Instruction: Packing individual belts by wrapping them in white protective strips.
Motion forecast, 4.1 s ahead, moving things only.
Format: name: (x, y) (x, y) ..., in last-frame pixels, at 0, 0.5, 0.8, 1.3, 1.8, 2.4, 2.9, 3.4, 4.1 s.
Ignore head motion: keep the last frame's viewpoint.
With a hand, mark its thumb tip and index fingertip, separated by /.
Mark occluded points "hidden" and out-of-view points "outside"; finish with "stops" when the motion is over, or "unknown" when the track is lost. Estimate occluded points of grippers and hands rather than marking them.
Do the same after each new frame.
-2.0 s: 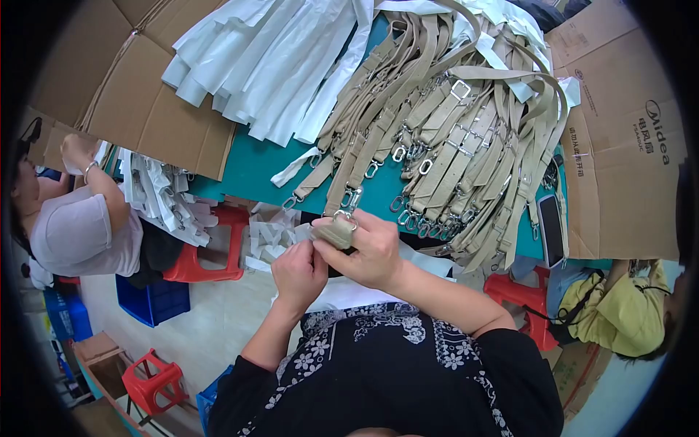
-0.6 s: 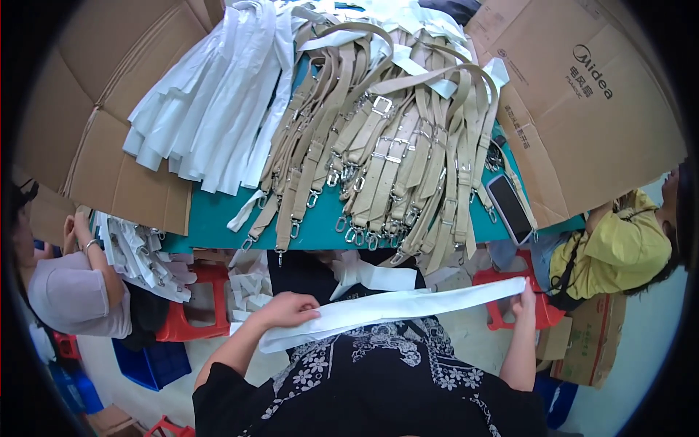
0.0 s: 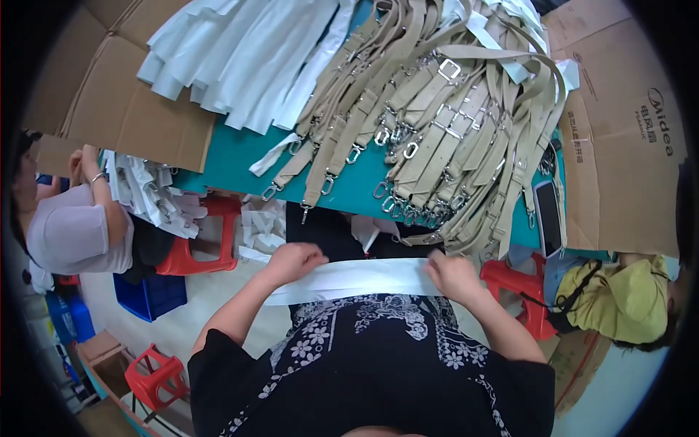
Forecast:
white protective sleeve: (369, 232) (355, 238) (317, 256) (296, 254) (339, 240) (365, 250) (341, 231) (353, 238) (357, 247)
beige belt with metal clasps: hidden hidden hidden hidden hidden hidden (386, 110) (415, 129) (408, 129)
left hand: (322, 264)/(320, 258) (356, 243)/(357, 239) (282, 253)/(293, 239) (182, 238)/(179, 231) (262, 162)/(257, 156) (355, 259)/(360, 253) (339, 235)/(339, 233) (353, 244)/(351, 238) (357, 258)/(348, 254)
right hand: (426, 270)/(432, 266) (394, 273)/(395, 263) (356, 266)/(353, 249) (380, 264)/(387, 266) (350, 234)/(343, 239) (366, 164)/(373, 167) (369, 115)/(374, 128) (411, 142)/(397, 125) (398, 139)/(388, 125)

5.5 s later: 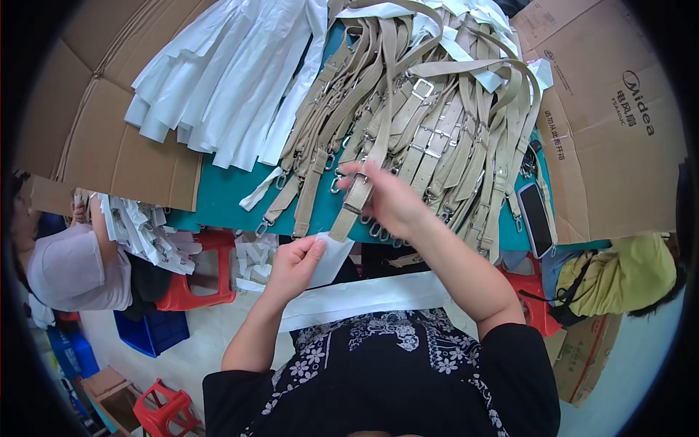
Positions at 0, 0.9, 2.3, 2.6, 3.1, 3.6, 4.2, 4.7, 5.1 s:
white protective sleeve: (330, 258) (328, 265) (284, 270) (296, 265) (288, 265) (289, 272) (304, 258) (295, 265) (294, 265)
beige belt with metal clasps: (374, 162) (349, 154) (367, 164) (378, 179) (339, 195) (351, 196) (374, 197) (345, 206) (334, 237)
left hand: (323, 244)/(331, 241) (323, 241)/(330, 252) (281, 258)/(291, 259) (292, 253)/(305, 242) (283, 254)/(295, 244) (299, 272)/(303, 256) (307, 263)/(306, 240) (285, 252)/(285, 253) (292, 252)/(292, 251)
right hand: (367, 161)/(342, 171) (336, 184)/(309, 183) (364, 170)/(336, 177) (356, 196)/(335, 186) (302, 259)/(296, 243) (333, 216)/(327, 205) (331, 237)/(329, 234) (330, 224)/(321, 209) (312, 241)/(308, 230)

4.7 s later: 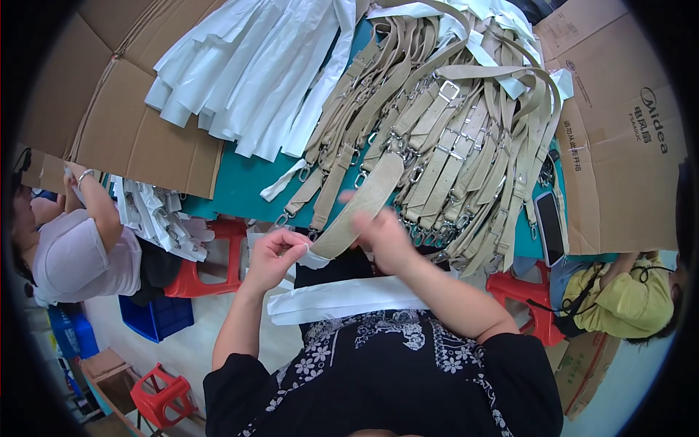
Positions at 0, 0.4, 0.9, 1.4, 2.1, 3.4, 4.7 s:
white protective sleeve: (313, 259) (316, 258) (316, 258) (308, 272) (415, 300) (380, 288) (380, 288)
beige belt with metal clasps: (366, 202) (355, 232) (331, 246) (342, 253) hidden hidden hidden
white protective sleeve: hidden hidden hidden hidden hidden (469, 44) (402, 142)
left hand: (302, 245)/(302, 246) (310, 246)/(310, 245) (304, 251)/(305, 250) (309, 262)/(308, 252) (326, 304)/(318, 297) (400, 182)/(401, 171) (330, 228)/(329, 210)
right hand: (350, 219)/(342, 204) (333, 236)/(329, 225) (332, 241)/(342, 236) (323, 260)/(333, 255) (521, 294)/(519, 298) (485, 60)/(490, 58) (398, 180)/(384, 200)

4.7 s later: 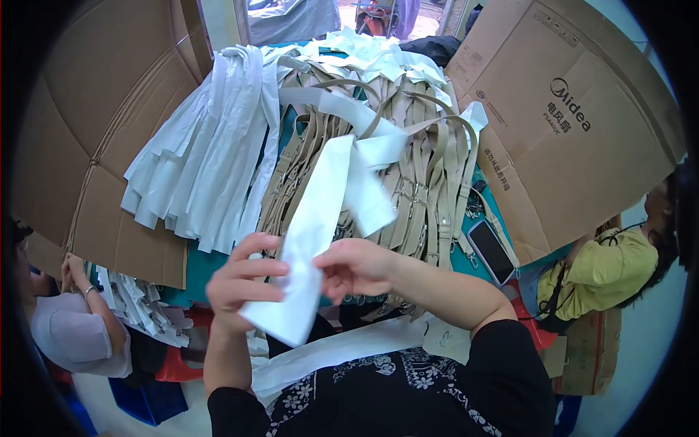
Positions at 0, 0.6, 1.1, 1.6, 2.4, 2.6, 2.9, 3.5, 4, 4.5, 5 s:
white protective sleeve: (311, 229) (129, 407) (258, 338) (280, 331) (306, 301) (310, 297) (306, 297) (310, 303) (306, 302) (317, 306) (302, 315)
beige belt with metal clasps: (377, 118) (377, 118) (377, 118) (362, 138) (383, 110) (383, 110) (371, 169) (384, 169) (367, 177) (347, 184) (335, 204)
white protective sleeve: (377, 147) (365, 167) (391, 136) (366, 169) stops
left hand: (268, 299)/(264, 287) (70, 340)/(70, 327) (258, 329)/(259, 325) (275, 327)/(276, 325) (299, 304)/(300, 299) (301, 305)/(301, 298) (298, 305)/(296, 299) (303, 309)/(303, 302) (302, 302)/(305, 292) (308, 302)/(314, 294) (295, 301)/(299, 298)
right hand: (319, 257)/(312, 273) (387, 144)/(392, 146) (405, 167)/(417, 164) (372, 117)/(364, 131) (358, 209)/(354, 196) (365, 199)/(357, 190) (354, 273)/(349, 264) (357, 274)/(351, 268) (333, 280)/(343, 267) (340, 289)/(339, 281) (327, 274)/(311, 262)

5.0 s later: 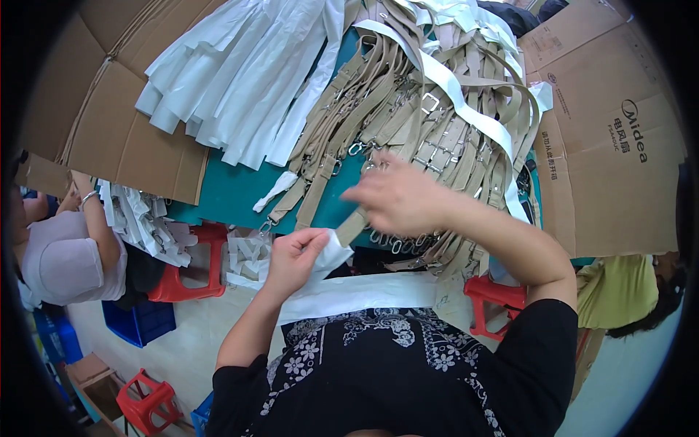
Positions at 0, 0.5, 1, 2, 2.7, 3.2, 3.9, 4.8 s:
white protective sleeve: (331, 253) (300, 263) (335, 249) (262, 273) (282, 252) (271, 256) (289, 252) (259, 266)
beige belt with metal clasps: (411, 137) (387, 181) (417, 152) (368, 175) (315, 184) (314, 240) (332, 214) (317, 199)
left hand: (327, 236)/(331, 233) (295, 248)/(297, 243) (328, 240)/(335, 234) (255, 255)/(259, 259) (267, 235)/(274, 228) (269, 238)/(281, 231) (279, 236)/(286, 233) (251, 251)/(258, 254)
right hand: (374, 213)/(358, 195) (376, 204)/(371, 185) (360, 252)/(360, 233) (436, 118)/(432, 115) (376, 161)/(364, 144) (348, 179)/(348, 172) (374, 202)/(385, 170) (266, 263)/(277, 245)

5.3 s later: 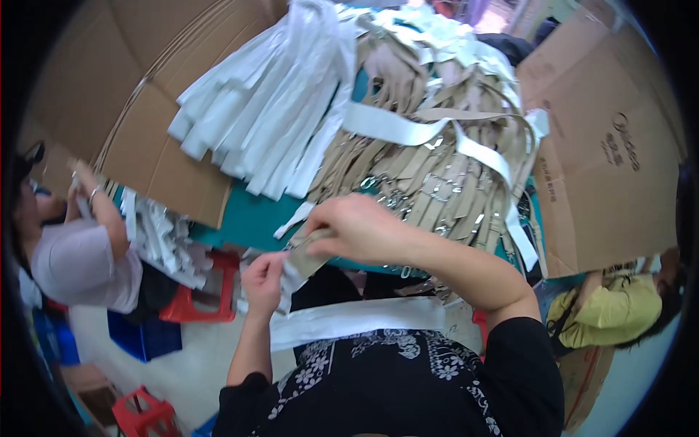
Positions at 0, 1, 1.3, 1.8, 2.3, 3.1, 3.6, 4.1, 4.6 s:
white protective sleeve: (288, 279) (319, 273) (325, 269) (322, 284) (410, 338) (388, 324) stops
beige belt with metal clasps: (311, 253) (327, 253) (329, 247) (339, 266) hidden hidden hidden hidden hidden
white protective sleeve: (457, 129) (457, 129) (457, 129) (457, 129) (457, 129) (465, 146) (493, 240) (296, 314) (303, 318)
left hand: (276, 258)/(283, 260) (311, 262)/(317, 262) (315, 258)/(318, 256) (315, 277)/(311, 247) (312, 329)/(307, 325) (474, 234)/(476, 225) (381, 259)/(400, 240) (266, 371)/(267, 359) (292, 226)/(285, 221)
right hand: (315, 254)/(318, 238) (340, 259)/(337, 252) (340, 254)/(324, 239) (330, 282)/(324, 275) (530, 325)/(528, 324) (517, 249)/(523, 233) (531, 337)/(519, 334) (382, 311)/(383, 304) (350, 313)/(334, 303)

